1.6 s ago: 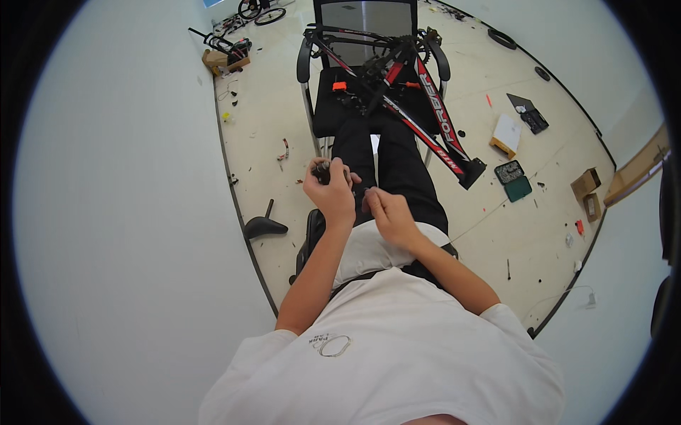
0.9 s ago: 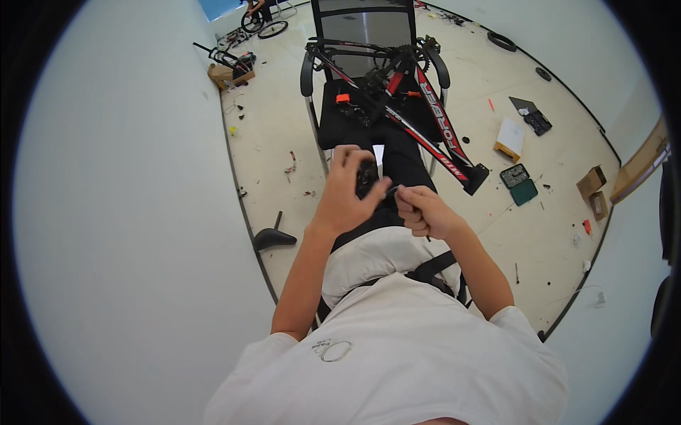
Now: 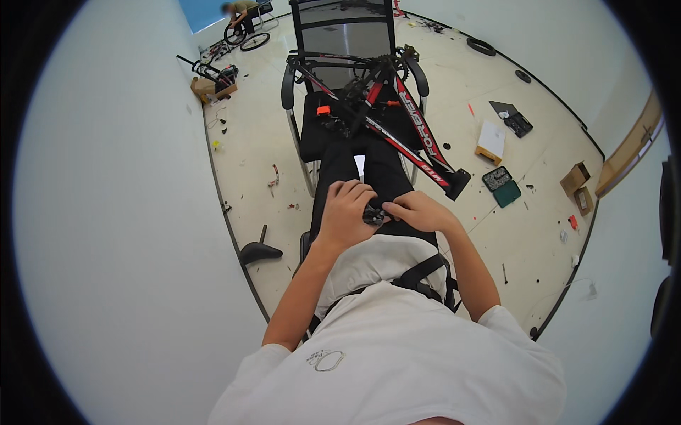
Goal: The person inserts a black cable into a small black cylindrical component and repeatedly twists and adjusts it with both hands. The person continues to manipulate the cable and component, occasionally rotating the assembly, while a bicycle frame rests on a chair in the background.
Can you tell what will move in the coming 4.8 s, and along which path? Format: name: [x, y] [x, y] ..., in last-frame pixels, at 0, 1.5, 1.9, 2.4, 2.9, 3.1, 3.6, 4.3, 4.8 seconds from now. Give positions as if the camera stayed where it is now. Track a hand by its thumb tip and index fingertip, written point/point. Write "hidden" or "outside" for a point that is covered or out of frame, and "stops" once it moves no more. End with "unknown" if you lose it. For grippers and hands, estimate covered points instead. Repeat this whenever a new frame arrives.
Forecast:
small black bicycle component: [371, 215] [349, 193] [349, 201] [355, 197] [350, 196] [347, 196] [341, 196] [358, 208] [342, 200]
L-shaped hex key: [392, 217] [373, 210] [364, 200] [375, 213] [387, 186] [382, 195] [368, 202] [385, 184] [357, 215]
left hand: [379, 213]/[374, 197] [357, 180]/[361, 200] [343, 170]/[349, 198] [372, 187]/[368, 208] [366, 185]/[362, 208] [362, 181]/[362, 205] [357, 179]/[352, 204] [377, 196]/[373, 212] [348, 175]/[346, 196]
right hand: [387, 204]/[399, 218] [368, 191]/[367, 201] [363, 209]/[363, 206] [371, 227]/[370, 218] [393, 162]/[389, 165] [388, 190]/[382, 190] [377, 186]/[370, 175] [390, 171]/[378, 174] [364, 238]/[355, 226]

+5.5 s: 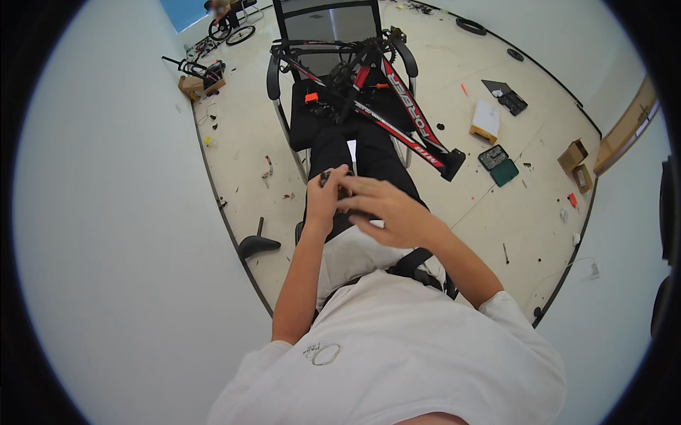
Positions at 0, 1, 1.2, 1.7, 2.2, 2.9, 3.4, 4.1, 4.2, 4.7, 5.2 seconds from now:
small black bicycle component: [327, 181] [315, 177] [350, 190] [318, 180] [348, 186] [356, 188] [350, 189] [363, 191] [352, 187] stops
L-shaped hex key: hidden [339, 202] [342, 201] [350, 199] [365, 186] [378, 185] [373, 187] [393, 188] [392, 186] [387, 176] [381, 147]
left hand: [341, 165]/[343, 182] [327, 156]/[329, 182] [373, 180]/[367, 199] [331, 160]/[335, 185] [360, 174]/[360, 197] [372, 173]/[369, 198] [366, 175]/[367, 198] [380, 185]/[378, 204] [372, 179]/[370, 199] [371, 179]/[370, 197] [369, 170]/[367, 194]
right hand: [360, 220]/[345, 205] [339, 254]/[327, 254] [384, 179]/[368, 162] [338, 246]/[326, 240] [363, 191]/[352, 173] [381, 177]/[378, 161] [381, 141]/[389, 172] [371, 136]/[384, 87] [354, 188]/[357, 113] [357, 152]/[370, 87] [350, 127]/[359, 59]

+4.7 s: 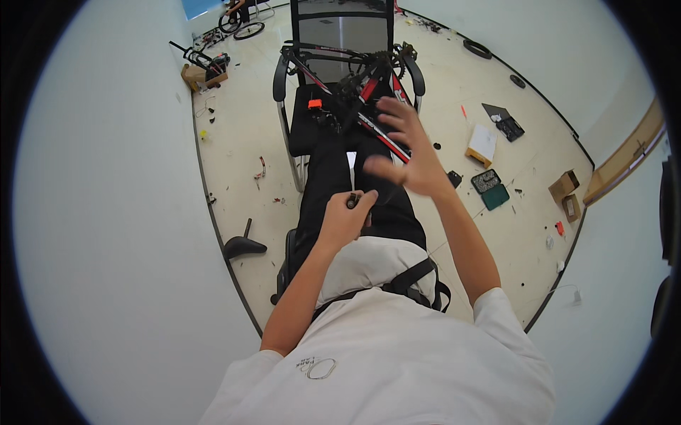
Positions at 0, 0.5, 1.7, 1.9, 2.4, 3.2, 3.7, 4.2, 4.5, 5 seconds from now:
small black bicycle component: [353, 202] [358, 203] [364, 212] [361, 207] [338, 192] [358, 207] [351, 203] [348, 201] [335, 191] [326, 192]
L-shaped hex key: [389, 194] [388, 165] [398, 180] [403, 178] [398, 186] [388, 199] [381, 184] [381, 186] [361, 191] [354, 199]
left hand: [374, 195]/[370, 214] [374, 187]/[369, 210] [381, 196]/[374, 216] [379, 194]/[373, 213] [357, 181]/[359, 200] [374, 186]/[370, 211] [363, 179]/[355, 207] [362, 179]/[362, 204] [349, 173]/[347, 202] [329, 165]/[341, 199]
right hand: [367, 169]/[386, 104] [363, 142]/[381, 75] [381, 153]/[390, 133] [381, 147]/[378, 118] [366, 233]/[352, 201] [377, 158]/[370, 158] [379, 149]/[365, 144] [381, 149]/[360, 157] [350, 227]/[323, 225] [339, 269]/[304, 250]

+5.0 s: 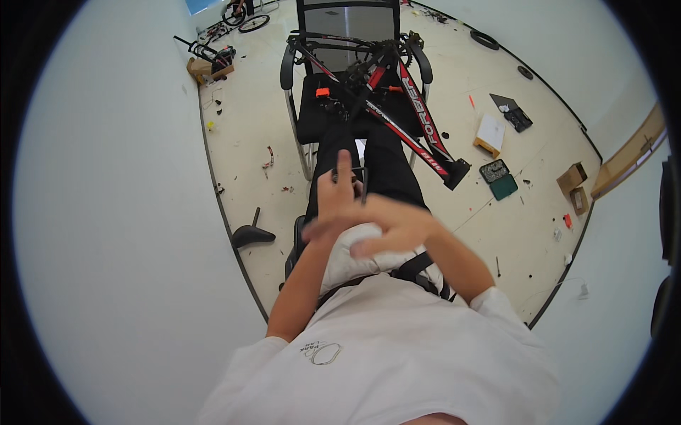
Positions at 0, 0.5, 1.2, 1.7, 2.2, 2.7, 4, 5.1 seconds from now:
small black bicycle component: [336, 177] [340, 179] [363, 197] [360, 195] [354, 183] [359, 186] [347, 180] [341, 177]
L-shaped hex key: [365, 183] [359, 173] [381, 182] [392, 155] [379, 188] [389, 178] [373, 208] [369, 176]
left hand: [339, 150]/[351, 185] [351, 167]/[357, 188] [371, 169]/[361, 200] [371, 179]/[368, 201] [373, 181]/[366, 190] [377, 176]/[371, 201] [359, 163]/[358, 185] [361, 164]/[351, 188]
right hand: [350, 252]/[315, 233] [352, 183]/[339, 164] [385, 181]/[394, 162] [385, 150]/[385, 163] [348, 238]/[363, 229] [406, 134]/[395, 160] [367, 188]/[365, 206] [372, 193]/[361, 176]

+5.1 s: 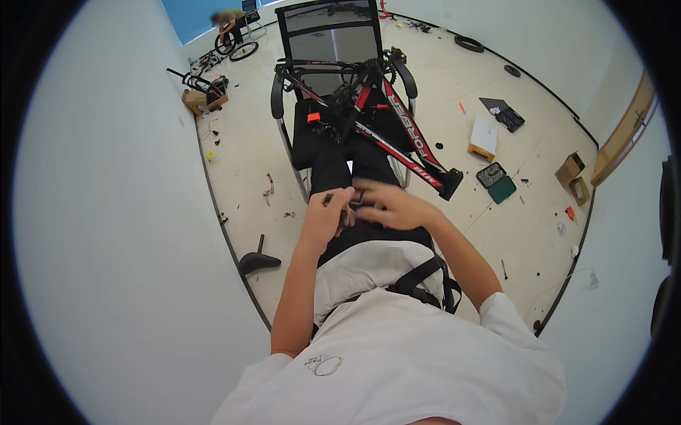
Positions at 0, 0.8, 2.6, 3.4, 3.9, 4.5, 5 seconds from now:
small black bicycle component: [332, 202] [345, 205] [337, 205] [343, 203] [326, 204] [345, 213] [343, 204]
L-shaped hex key: [360, 198] [372, 172] [362, 164] [382, 178] [360, 199] [380, 209] [377, 208]
left hand: [350, 188]/[343, 211] [362, 190]/[360, 211] [350, 188]/[347, 206] [361, 190]/[356, 209] [340, 185]/[338, 198] [365, 197]/[363, 218] [365, 186]/[359, 210]
right hand: [364, 214]/[352, 199] [383, 166]/[365, 158] [375, 148]/[374, 125] [390, 143]/[350, 148] [367, 233]/[346, 233] [390, 181]/[372, 184] [380, 212]/[365, 215]

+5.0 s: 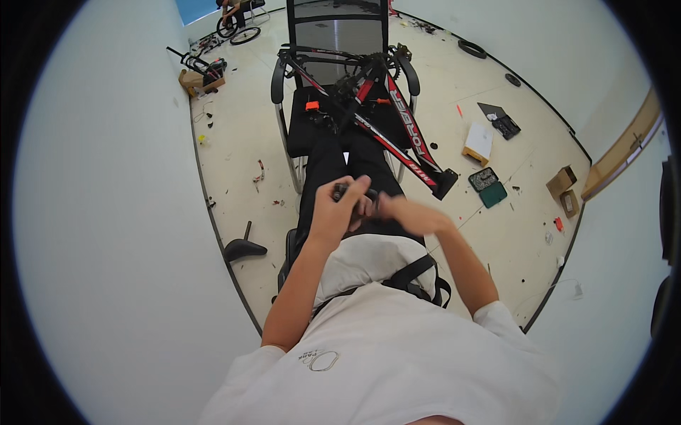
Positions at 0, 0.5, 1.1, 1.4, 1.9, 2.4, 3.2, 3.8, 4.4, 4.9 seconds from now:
small black bicycle component: [342, 193] [332, 188] [331, 187] [336, 190] [324, 187] [340, 194] [355, 202] [346, 192] [338, 191] [335, 196]
L-shaped hex key: [376, 200] [363, 213] [363, 193] [371, 173] [352, 212] [356, 196] [380, 165] [370, 178] [362, 189] [369, 206]
left hand: [365, 176]/[357, 200] [352, 169]/[349, 196] [351, 167]/[350, 193] [352, 168]/[350, 198] [337, 159]/[339, 189] [355, 173]/[353, 202] [368, 186]/[363, 195] [362, 193]/[350, 180] [351, 194]/[340, 183] [349, 193]/[334, 186]
right hand: [379, 204]/[362, 206] [382, 249]/[355, 244] [385, 197]/[367, 188] [387, 181]/[367, 168] [375, 225]/[354, 232] [357, 203]/[371, 190] [391, 158]/[380, 162] [392, 177]/[364, 174] [367, 206]/[357, 178] [363, 194]/[365, 214]

